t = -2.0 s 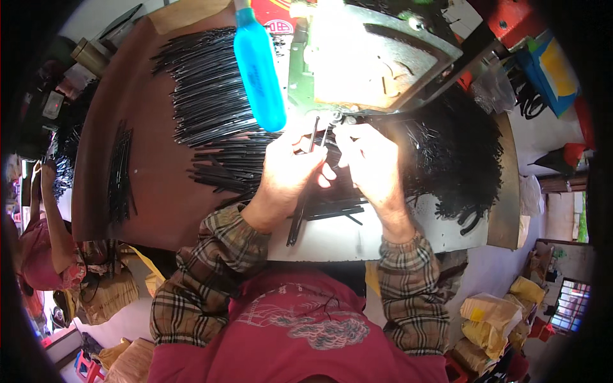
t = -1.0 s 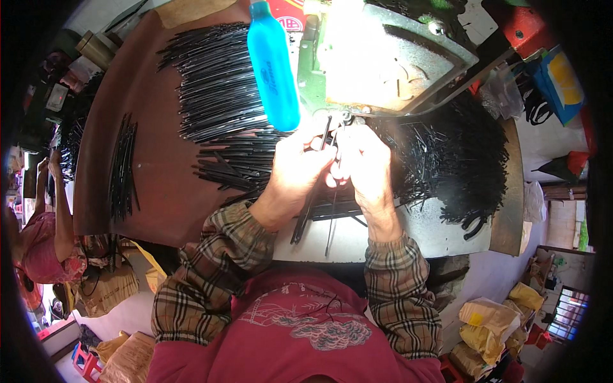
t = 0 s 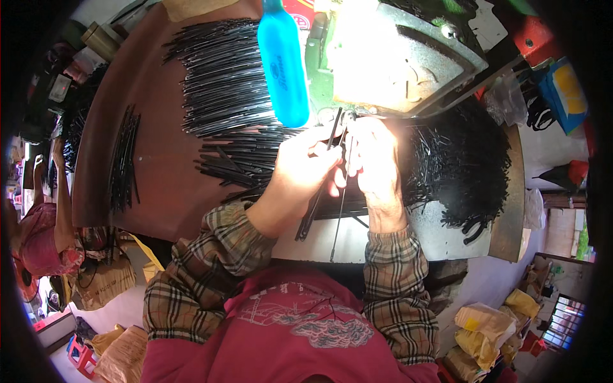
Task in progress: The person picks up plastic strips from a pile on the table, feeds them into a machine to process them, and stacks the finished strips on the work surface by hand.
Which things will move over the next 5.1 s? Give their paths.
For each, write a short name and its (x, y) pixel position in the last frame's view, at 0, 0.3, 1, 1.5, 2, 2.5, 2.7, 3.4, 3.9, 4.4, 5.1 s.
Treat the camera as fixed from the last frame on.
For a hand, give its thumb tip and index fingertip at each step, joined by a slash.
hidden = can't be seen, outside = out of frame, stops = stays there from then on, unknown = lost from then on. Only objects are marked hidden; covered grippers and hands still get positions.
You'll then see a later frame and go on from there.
black hinged strip assembly: (322, 182) (320, 175) (317, 168) (315, 166) (323, 163) (326, 162) (327, 164) (325, 161) hidden hidden hidden
thin black rod: (343, 196) (341, 196) (323, 179) (324, 181) (328, 179) (331, 180) (338, 182) (334, 179) hidden hidden hidden
left hand: (343, 153)/(347, 143) (329, 177)/(335, 166) (314, 185)/(317, 187) (315, 182)/(320, 180) (328, 169)/(329, 174) (332, 172)/(334, 176) (332, 174)/(340, 175) (331, 174)/(336, 173) (145, 165)/(131, 149) (121, 174)/(113, 169) (308, 224)/(324, 216)
right hand: (360, 129)/(349, 127) (363, 127)/(349, 128) (352, 135)/(346, 131) (353, 139)/(345, 134) (357, 126)/(348, 121) (371, 130)/(350, 122) (364, 129)/(350, 124) (359, 129)/(347, 125) (399, 216)/(389, 207) (497, 348)/(499, 320) (364, 220)/(373, 217)

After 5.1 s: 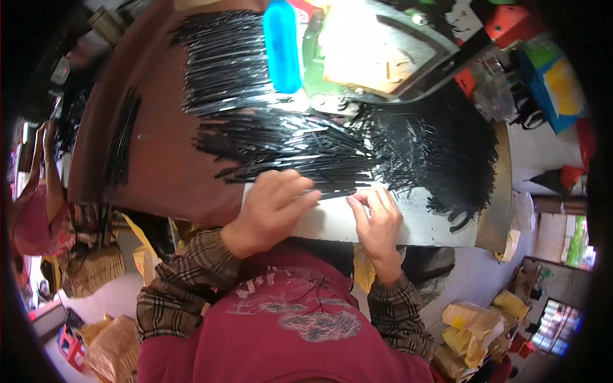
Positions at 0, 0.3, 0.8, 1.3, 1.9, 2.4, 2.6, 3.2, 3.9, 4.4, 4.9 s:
black plastic strip: (330, 195) (341, 187) (315, 151) (321, 145) (331, 147) (329, 151) (336, 154) (315, 125) (303, 125) (308, 116) (311, 117)
left hand: (299, 200)/(314, 193) (319, 185)/(341, 174) (303, 155)/(307, 145) (314, 151)/(316, 143) (322, 152)/(323, 146) (320, 158)/(323, 149) (327, 160)/(332, 151) (329, 129)/(328, 125) (317, 127)/(316, 115) (322, 115)/(327, 102) (322, 113)/(338, 99)
right hand: (352, 202)/(361, 199) (357, 184)/(365, 183) (391, 125)/(398, 119) (390, 119)/(396, 118) (395, 160)/(395, 153) (392, 181)/(399, 177) (401, 185)/(404, 185) (362, 131)/(361, 128) (343, 129)/(338, 123) (351, 118)/(344, 116) (354, 116)/(347, 112)

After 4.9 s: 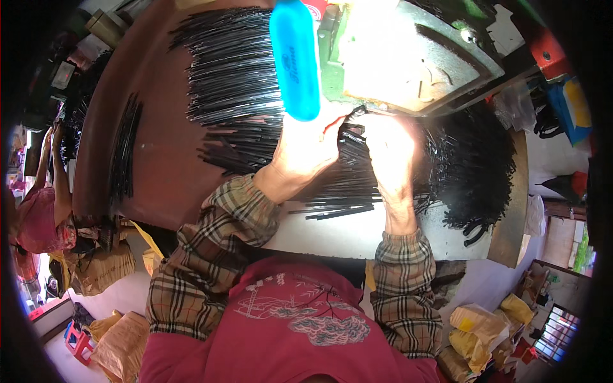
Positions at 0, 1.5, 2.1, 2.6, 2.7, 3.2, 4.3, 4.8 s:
black plastic strip: (326, 129) (330, 128) (337, 137) (331, 134) (286, 113) hidden hidden hidden
left hand: (337, 123)/(355, 108) (331, 125)/(347, 108) (349, 135)/(350, 128) (332, 135)/(329, 136) (294, 115)/(296, 114) (272, 111)/(280, 105) (331, 123)/(333, 124) (334, 121)/(340, 108)
right hand: (371, 125)/(364, 120) (372, 127)/(364, 122) (364, 148)/(361, 142) (384, 150)/(380, 144) (383, 148)/(380, 142) (372, 151)/(364, 147) (362, 138)/(350, 138) (371, 130)/(358, 126)

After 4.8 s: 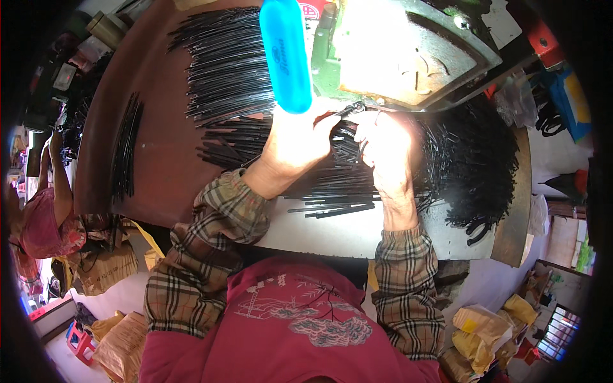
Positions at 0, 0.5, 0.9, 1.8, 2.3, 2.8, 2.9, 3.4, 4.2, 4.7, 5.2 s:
black hinged strip assembly: (318, 124) (309, 139) (301, 136) (338, 120) (343, 117) (343, 120) (346, 120) (349, 108) (351, 104) (335, 188) (298, 228)
left hand: (334, 119)/(339, 106) (331, 135)/(345, 110) (326, 139)/(347, 107) (328, 119)/(329, 118) (338, 113)/(336, 101) (336, 121)/(338, 110) (339, 119)/(342, 106) (338, 106)/(345, 103) (339, 93)/(333, 108) (291, 169)/(287, 165) (276, 218)/(277, 211)
right hand: (370, 128)/(357, 123) (371, 124)/(358, 121) (374, 123)/(362, 126) (389, 125)/(382, 121) (388, 120)/(383, 120) (389, 121)/(384, 122) (388, 122)/(383, 122) (392, 115)/(385, 110) (394, 116)/(392, 112) (374, 246)/(373, 205) (344, 246)/(346, 231)

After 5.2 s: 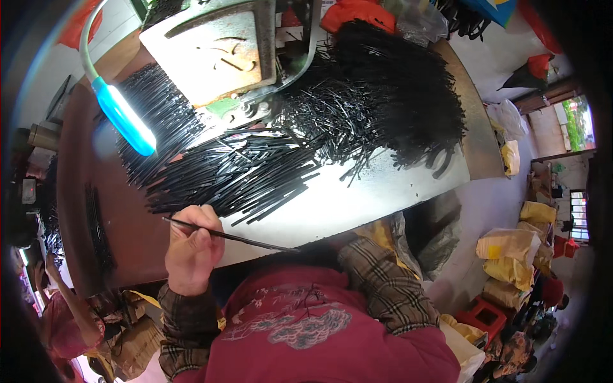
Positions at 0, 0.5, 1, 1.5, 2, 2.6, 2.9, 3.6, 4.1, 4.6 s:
black hinged strip assembly: (228, 237) (214, 208) (226, 217) (229, 193) (235, 179) (239, 181) (240, 181) (243, 170) (244, 173) (239, 175)
thin black rod: hidden hidden (352, 172) (268, 140) (272, 182) (271, 183) (269, 183) (275, 177) (274, 179) (273, 182)
left hand: (201, 236)/(207, 230) (203, 192)/(214, 189) (228, 190)/(227, 187) (237, 156)/(236, 138) (244, 149)/(241, 123) (246, 144)/(248, 125) (250, 144)/(249, 125) (253, 127)/(255, 116) (254, 128)/(255, 111) (245, 158)/(246, 155)
right hand: (315, 235)/(312, 221) (329, 257)/(325, 246) (359, 173)/(356, 165) (279, 147)/(277, 135) (256, 133)/(252, 130) (257, 132)/(255, 132) (257, 132)/(255, 133) (258, 114)/(253, 114) (258, 111)/(250, 115) (256, 112)/(254, 121)

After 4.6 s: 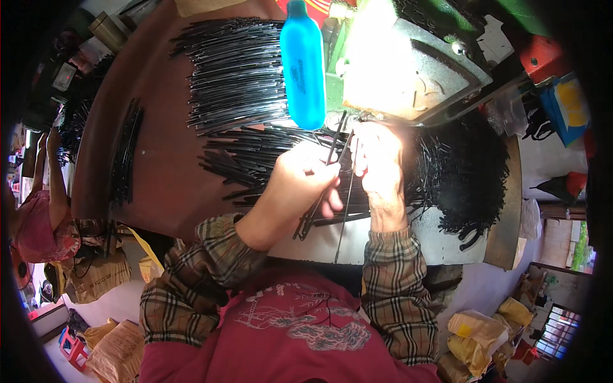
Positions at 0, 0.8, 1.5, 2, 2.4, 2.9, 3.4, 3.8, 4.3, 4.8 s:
black hinged strip assembly: (325, 179) (330, 166) (335, 161) (337, 163) (339, 162) hidden hidden hidden hidden hidden
thin black rod: (348, 199) (328, 189) (336, 183) (342, 185) (343, 183) hidden hidden hidden hidden hidden
left hand: (340, 168)/(338, 164) (331, 177)/(331, 181) (336, 166)/(341, 171) (341, 164)/(347, 170) (342, 165)/(345, 170) (166, 157)/(162, 141) (239, 196)/(236, 182) (307, 241)/(306, 231) (303, 228)/(302, 221) (310, 228)/(313, 208)
right hand: (363, 130)/(355, 136) (358, 141)/(351, 140) (370, 132)/(352, 128) (372, 138)/(350, 126) (360, 131)/(351, 131) (362, 192)/(355, 177) (398, 360)/outside (353, 234)/(362, 227) (348, 228)/(352, 222) (359, 224)/(364, 217)

